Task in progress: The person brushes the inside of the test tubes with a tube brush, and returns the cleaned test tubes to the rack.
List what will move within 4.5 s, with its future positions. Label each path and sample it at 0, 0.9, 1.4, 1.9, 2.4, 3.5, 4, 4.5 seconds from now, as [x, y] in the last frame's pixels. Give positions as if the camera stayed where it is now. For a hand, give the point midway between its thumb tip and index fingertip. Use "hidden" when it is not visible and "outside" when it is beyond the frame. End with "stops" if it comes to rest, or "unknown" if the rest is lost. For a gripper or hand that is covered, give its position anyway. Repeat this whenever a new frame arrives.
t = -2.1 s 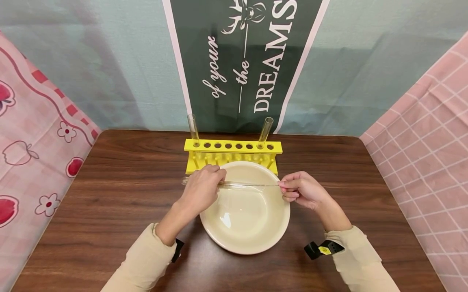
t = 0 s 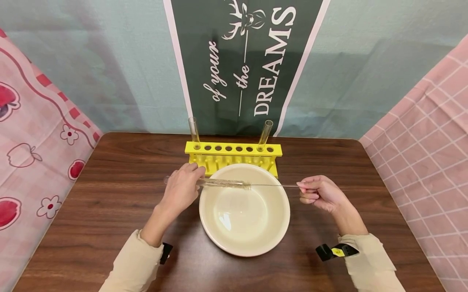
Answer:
clear glass test tube: [204, 182] [170, 179] [180, 183] [186, 185] [188, 186] [192, 191] [195, 191] [198, 190]
wire-handled tube brush: [252, 185] [283, 185] [276, 189] [272, 189] [269, 190] [261, 195] [255, 195] [251, 194]
left hand: [200, 183] [166, 181] [177, 185] [183, 187] [186, 189] [192, 195] [196, 194] [200, 194]
right hand: [308, 190] [340, 192] [334, 195] [331, 195] [326, 197] [316, 201] [309, 200] [303, 201]

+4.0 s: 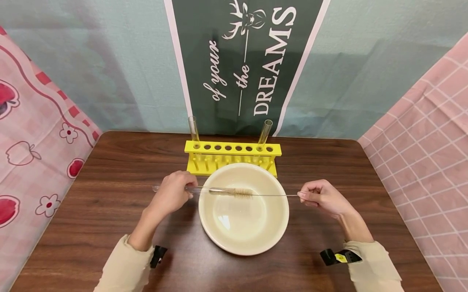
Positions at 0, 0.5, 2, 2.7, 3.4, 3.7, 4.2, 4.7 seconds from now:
clear glass test tube: [195, 190] [198, 189] [219, 193] stops
wire-handled tube brush: [254, 195] [250, 193] [225, 196] stops
left hand: [196, 193] [200, 193] [213, 196] stops
right hand: [308, 200] [302, 200] [274, 207] [273, 205] [277, 202] [274, 208] [276, 207] [274, 202]

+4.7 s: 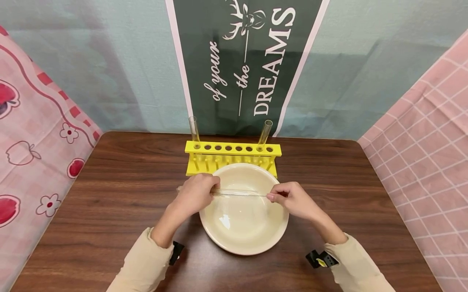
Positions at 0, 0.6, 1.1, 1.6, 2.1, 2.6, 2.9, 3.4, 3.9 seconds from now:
clear glass test tube: [218, 191] [220, 190] [219, 188] [218, 189] [216, 189] [211, 189] [209, 188] [206, 189] [202, 190]
wire-handled tube brush: [224, 194] [227, 191] [229, 189] [230, 188] [235, 189] [236, 189] [238, 188] [241, 189] [245, 190]
left hand: [216, 194] [218, 191] [217, 189] [215, 189] [213, 190] [208, 190] [205, 190] [203, 191] [200, 193]
right hand: [274, 202] [279, 196] [279, 192] [283, 191] [287, 191] [290, 191] [292, 191] [297, 192] [301, 193]

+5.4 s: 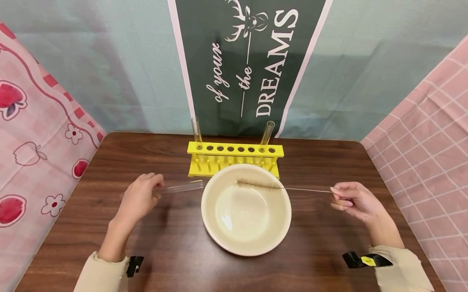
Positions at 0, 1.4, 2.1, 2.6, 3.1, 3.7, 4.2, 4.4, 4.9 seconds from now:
clear glass test tube: [164, 191] [184, 195] [185, 192] [187, 191] [194, 191] [203, 195] [214, 195] [215, 195] [223, 198]
wire-handled tube brush: [284, 188] [266, 197] [259, 197] [255, 197] [245, 197] [232, 202] [223, 199] [224, 199] [229, 200]
left hand: [161, 194] [182, 200] [183, 198] [185, 196] [189, 195] [202, 199] [214, 200] [216, 200] [222, 204]
right hand: [342, 198] [325, 202] [314, 204] [307, 206] [296, 206] [283, 212] [272, 215] [275, 215] [277, 209]

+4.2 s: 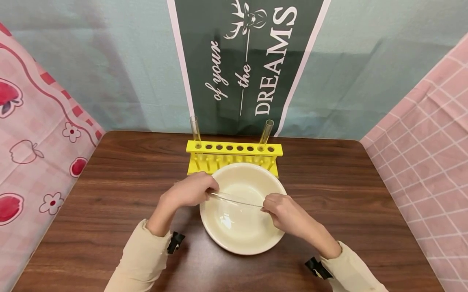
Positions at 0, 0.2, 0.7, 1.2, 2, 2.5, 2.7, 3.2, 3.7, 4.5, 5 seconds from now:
clear glass test tube: [213, 194] [214, 194] [221, 197] [223, 195] [221, 195] [221, 194] [220, 194] [218, 193] [213, 192] [202, 190] [195, 189]
wire-handled tube brush: [222, 198] [222, 198] [227, 198] [229, 198] [229, 196] [230, 195] [231, 195] [235, 193] [239, 192] [244, 192] [245, 192]
left hand: [212, 198] [214, 198] [220, 203] [220, 201] [221, 197] [219, 195] [218, 195] [215, 195] [208, 192] [198, 191] [190, 193]
right hand: [271, 214] [273, 214] [275, 207] [280, 205] [282, 203] [286, 201] [287, 200] [291, 199] [295, 197] [302, 197] [303, 199]

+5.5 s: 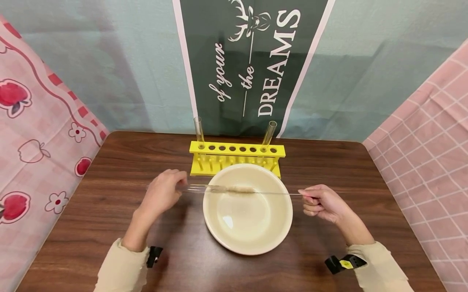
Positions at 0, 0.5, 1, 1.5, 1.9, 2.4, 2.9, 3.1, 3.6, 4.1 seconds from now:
clear glass test tube: [187, 187] [158, 186] [163, 178] [181, 162] [195, 145] [216, 128] [223, 123] [223, 124] [221, 136] [222, 142]
wire-handled tube brush: [257, 192] [281, 200] [281, 201] [277, 202] stops
left hand: [181, 191] [158, 190] [167, 184] [186, 168] [199, 156] [221, 138] [227, 131] [227, 131] [226, 140] [226, 145]
right hand: [315, 199] [339, 205] [339, 207] [335, 209] stops

